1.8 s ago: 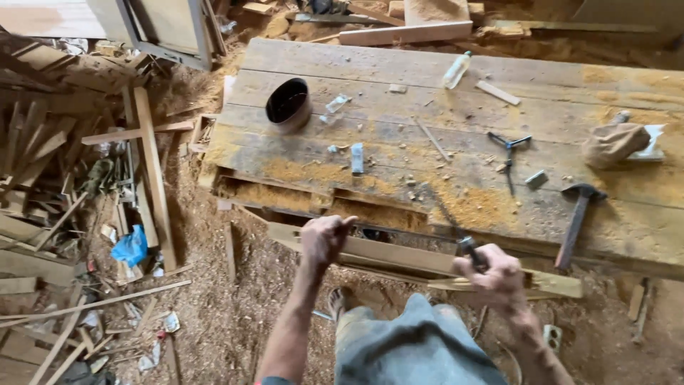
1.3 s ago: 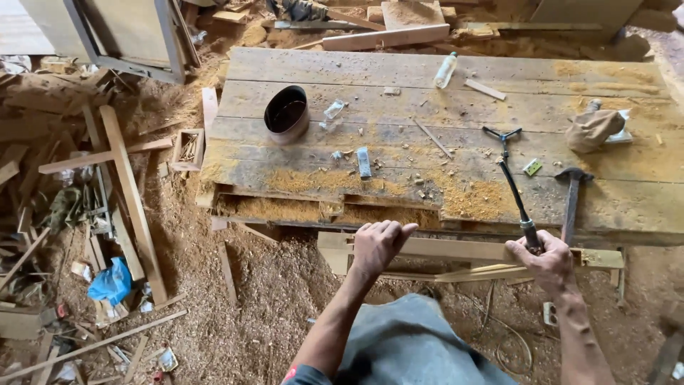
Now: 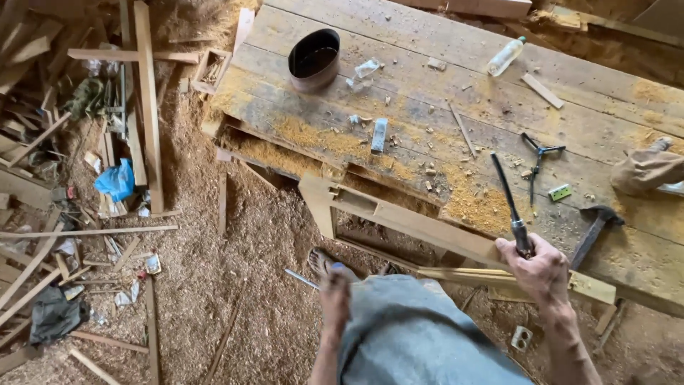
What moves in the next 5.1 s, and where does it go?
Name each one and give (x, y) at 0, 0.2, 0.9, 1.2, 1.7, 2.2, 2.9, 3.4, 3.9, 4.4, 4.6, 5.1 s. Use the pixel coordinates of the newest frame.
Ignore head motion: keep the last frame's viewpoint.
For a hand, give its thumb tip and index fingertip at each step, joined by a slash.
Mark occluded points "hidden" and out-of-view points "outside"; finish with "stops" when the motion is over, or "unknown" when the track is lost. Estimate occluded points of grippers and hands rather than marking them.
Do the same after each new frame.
long metal chisel with dark handle: (513, 211) (496, 221) (417, 250) (416, 244) (397, 241) (401, 238) (393, 241) (394, 244) (386, 237) (392, 245) (389, 240) (390, 237)
wooden frame with notched rail: (444, 235) (439, 252) (403, 249) (405, 245) (402, 249) (402, 247) (402, 252) (399, 253) (399, 245) (400, 252) (400, 250) (398, 246)
left hand: (345, 273)/(347, 273) (280, 223)/(277, 211) (306, 195)/(304, 191) (307, 191)/(307, 188) (306, 195)/(306, 192) (305, 194)/(304, 192) (302, 199)/(303, 196) (302, 198)/(304, 197) (301, 197)/(296, 192) (302, 198)/(304, 196) stops
right hand: (502, 247)/(517, 259) (496, 256)/(517, 267) (446, 275)/(431, 252) (445, 269)/(434, 248) (424, 261)/(413, 241) (429, 260)/(415, 237) (421, 263)/(406, 240) (423, 265)/(409, 244) (412, 258)/(399, 236) (415, 262)/(401, 240) (418, 255)/(402, 235) (417, 253)/(402, 232)

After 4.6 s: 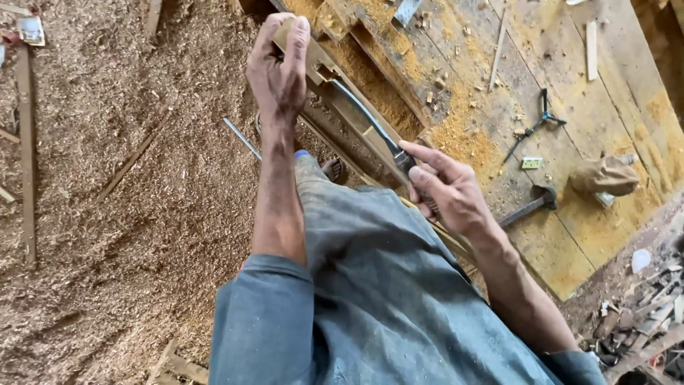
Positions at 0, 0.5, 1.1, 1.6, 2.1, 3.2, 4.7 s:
long metal chisel with dark handle: (389, 143) (393, 140) (393, 148) (390, 141) (390, 143) (398, 147) (522, 179)
wooden frame with notched rail: (389, 158) (390, 154) (387, 161) (390, 157) (387, 161) (393, 159) (429, 161)
left hand: (297, 28)/(297, 23) (298, 25)/(300, 26) (301, 28)/(303, 29) (302, 26)/(298, 20) (296, 30)/(299, 26) (303, 25)/(304, 22) (329, 94)/(304, 13)
right hand: (416, 175)/(406, 144) (416, 172)/(409, 141) (422, 185)/(418, 150) (408, 180)/(403, 147) (407, 183)/(409, 148) (417, 187)/(418, 151) (506, 195)/(515, 173)

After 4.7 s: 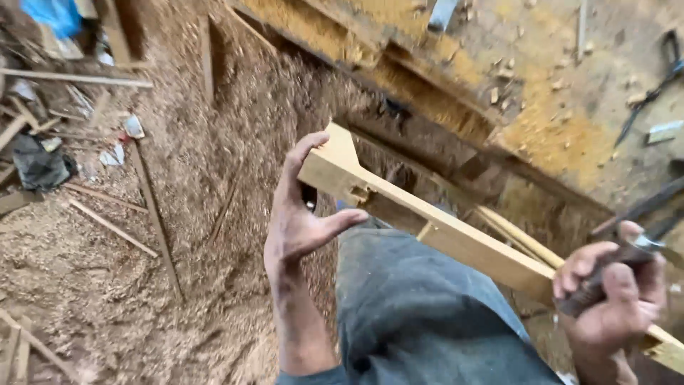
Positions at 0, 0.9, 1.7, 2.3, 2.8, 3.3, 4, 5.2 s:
long metal chisel with dark handle: (641, 244) (591, 341) (212, 341) (235, 341) (243, 335) (248, 319) (236, 330) (237, 271)
wooden frame with notched rail: (497, 260) (495, 273) (392, 357) (393, 370) (403, 363) (399, 365) (405, 352) (468, 287)
left hand: (365, 218)/(322, 137) (310, 210)/(340, 176) (234, 318)/(316, 296) (240, 305)/(315, 288) (299, 282)/(314, 271) (297, 281)/(312, 269) (293, 275)/(325, 262) (323, 242)/(373, 203)
right hand: (618, 270)/(628, 232) (550, 320)/(539, 329) (171, 345)/(203, 350) (190, 328)/(216, 345) (203, 313)/(234, 339) (212, 297)/(237, 319) (206, 307)/(229, 339) (229, 263)/(234, 267)

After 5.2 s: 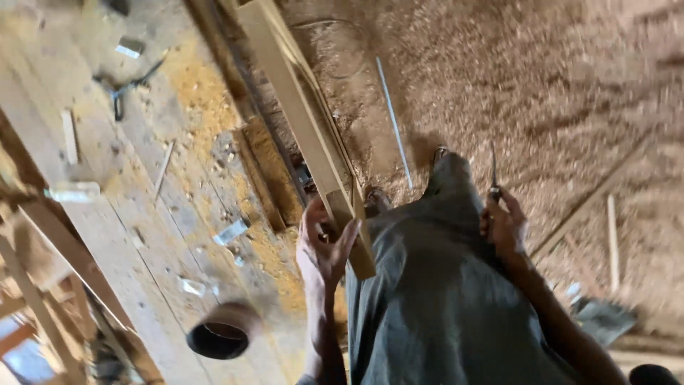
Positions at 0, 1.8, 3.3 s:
long metal chisel with dark handle: (494, 184) outside outside
wooden frame with notched rail: (294, 102) (227, 134) (271, 122)
right hand: (488, 198)/(495, 186) outside outside

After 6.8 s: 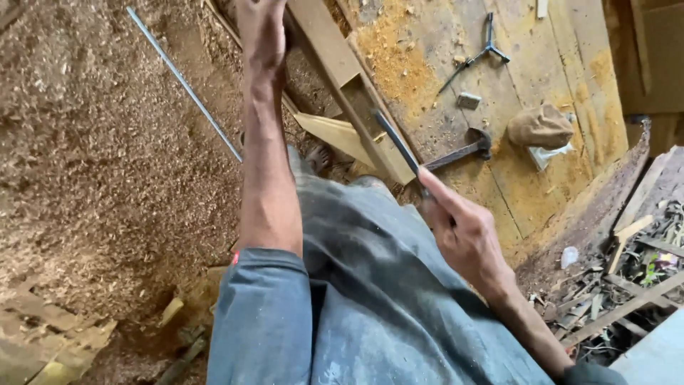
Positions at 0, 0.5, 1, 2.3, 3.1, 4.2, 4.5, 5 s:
long metal chisel with dark handle: (411, 163) (412, 159) (422, 177) (468, 170) (444, 143) (140, 188) (137, 187) (143, 200)
wooden frame with notched rail: (311, 21) (314, 20) (320, 22) (308, 19) outside (90, 59) (79, 42) (76, 49)
left hand: outside outside outside outside outside (106, 114)/(211, 126) (113, 118)/(217, 129) (107, 132)/(212, 130)
right hand: (425, 202)/(421, 168) (431, 207)/(426, 173) (433, 212)/(428, 181) (472, 215)/(482, 175) (402, 154)/(430, 144) (88, 163)/(131, 184) (97, 163)/(133, 184) (116, 179)/(149, 198)

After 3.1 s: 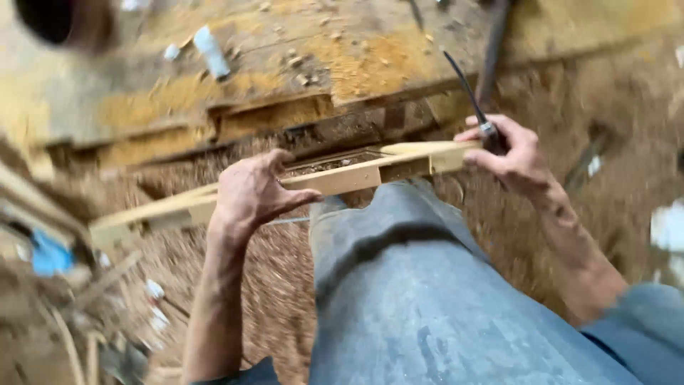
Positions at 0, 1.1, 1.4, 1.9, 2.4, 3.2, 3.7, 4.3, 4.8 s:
long metal chisel with dark handle: (477, 109) (382, 332) (380, 333) (389, 336) (391, 347) (392, 337) (386, 326) (386, 351) (389, 330)
wooden frame with notched rail: (297, 191) (303, 302) (292, 298) (294, 301) (292, 313) (289, 317) (288, 309) (290, 317) (292, 321)
left hand: (316, 198)/(288, 163) (333, 314)/(362, 263) (334, 309)/(365, 259) (339, 314)/(364, 263) (340, 323)/(367, 278) (345, 333)/(365, 275) (345, 321)/(362, 265) (342, 334)/(359, 277) (348, 335)/(364, 275)
right hand: (462, 155)/(469, 119) (356, 344)/(377, 334) (357, 339)/(377, 333) (371, 339)/(390, 332) (371, 346)/(392, 344) (375, 338)/(392, 334) (365, 329)/(382, 324) (368, 350)/(387, 346) (371, 333)/(389, 329)

